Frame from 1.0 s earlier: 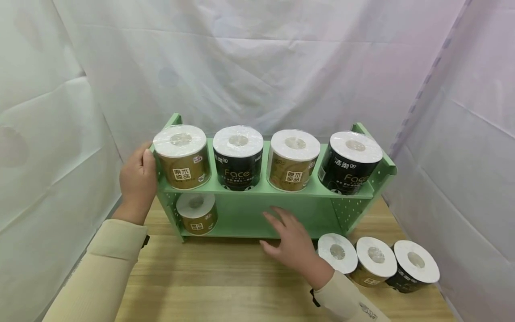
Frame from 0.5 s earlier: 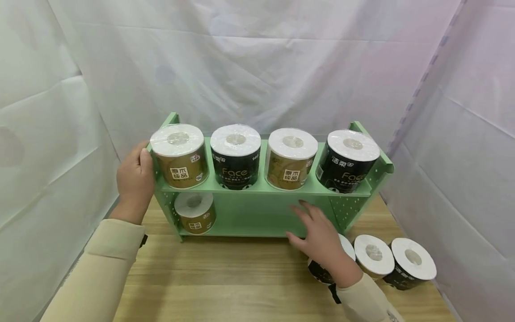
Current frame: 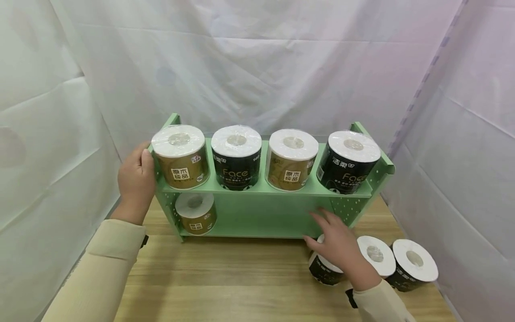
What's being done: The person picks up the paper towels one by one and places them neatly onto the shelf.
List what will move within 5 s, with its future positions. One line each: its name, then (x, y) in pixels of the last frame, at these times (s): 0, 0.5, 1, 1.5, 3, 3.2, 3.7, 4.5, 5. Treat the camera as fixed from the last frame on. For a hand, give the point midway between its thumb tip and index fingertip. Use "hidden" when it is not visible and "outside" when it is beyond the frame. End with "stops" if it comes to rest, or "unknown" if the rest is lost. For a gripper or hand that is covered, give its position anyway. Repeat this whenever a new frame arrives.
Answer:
right hand: (308, 226) (319, 231) (323, 238) (323, 242) (322, 249) stops

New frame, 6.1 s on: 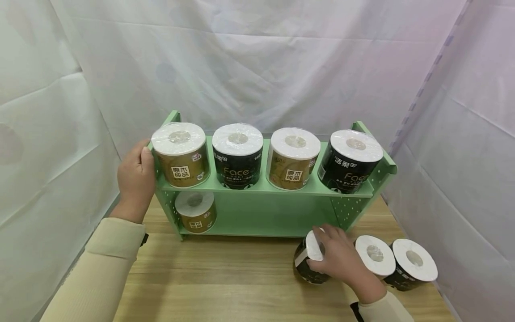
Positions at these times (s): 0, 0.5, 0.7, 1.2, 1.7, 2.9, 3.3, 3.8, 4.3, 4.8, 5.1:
black-wrapped paper roll: (317, 256) (308, 250) (305, 247) (294, 239) (282, 232) (262, 220) (259, 219) (254, 215) (250, 214) (245, 213) (243, 214)
right hand: (312, 245) (304, 241) (300, 239) (289, 232) (275, 227) (253, 215) (248, 212) (245, 214) (239, 213) (233, 213) (230, 212)

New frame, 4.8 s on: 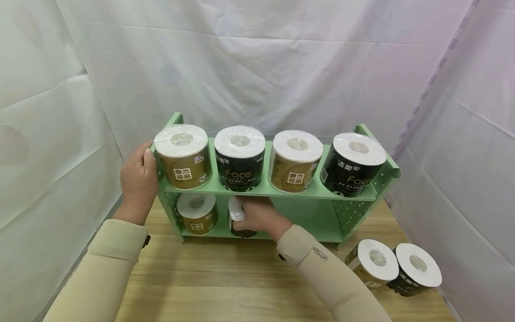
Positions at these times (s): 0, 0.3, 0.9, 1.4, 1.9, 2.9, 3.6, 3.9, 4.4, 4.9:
right hand: (235, 215) (232, 214) (228, 211) (228, 209) (228, 206) (227, 205) (226, 205) (227, 208) (232, 214) (238, 224)

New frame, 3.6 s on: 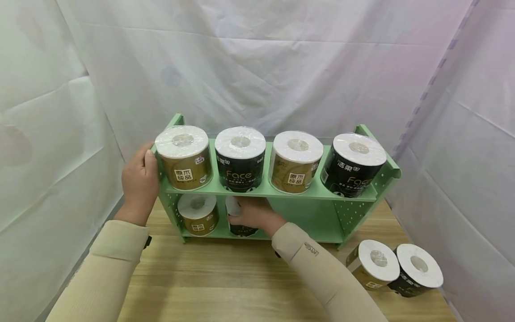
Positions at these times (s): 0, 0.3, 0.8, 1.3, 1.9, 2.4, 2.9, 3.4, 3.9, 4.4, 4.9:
right hand: (226, 205) (228, 208) (233, 215) (239, 225) (251, 235) (267, 244) (292, 246) (321, 247) (342, 250) (366, 255) (376, 260)

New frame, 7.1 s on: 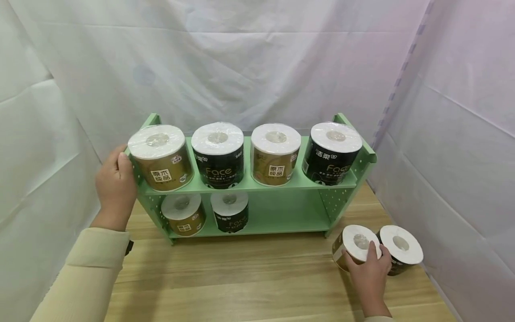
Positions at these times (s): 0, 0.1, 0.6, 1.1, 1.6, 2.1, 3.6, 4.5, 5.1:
gold-wrapped paper roll: (356, 249) (357, 249) (354, 250) (351, 251) (349, 250) (341, 247) (311, 229) (294, 218) (284, 214)
right hand: (361, 251) (361, 251) (360, 252) (359, 253) (356, 252) (348, 250) (315, 230) (295, 217) (284, 212)

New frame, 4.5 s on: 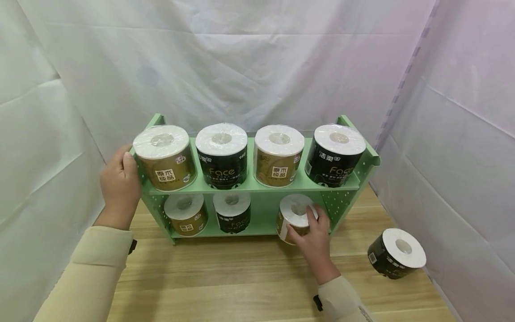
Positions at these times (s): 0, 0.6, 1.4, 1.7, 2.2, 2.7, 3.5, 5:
gold-wrapped paper roll: (296, 219) (287, 215) (281, 213) (278, 213) (276, 213) stops
right hand: (298, 218) (287, 213) (279, 209) (276, 208) (273, 208) (272, 209) (274, 209) (310, 222)

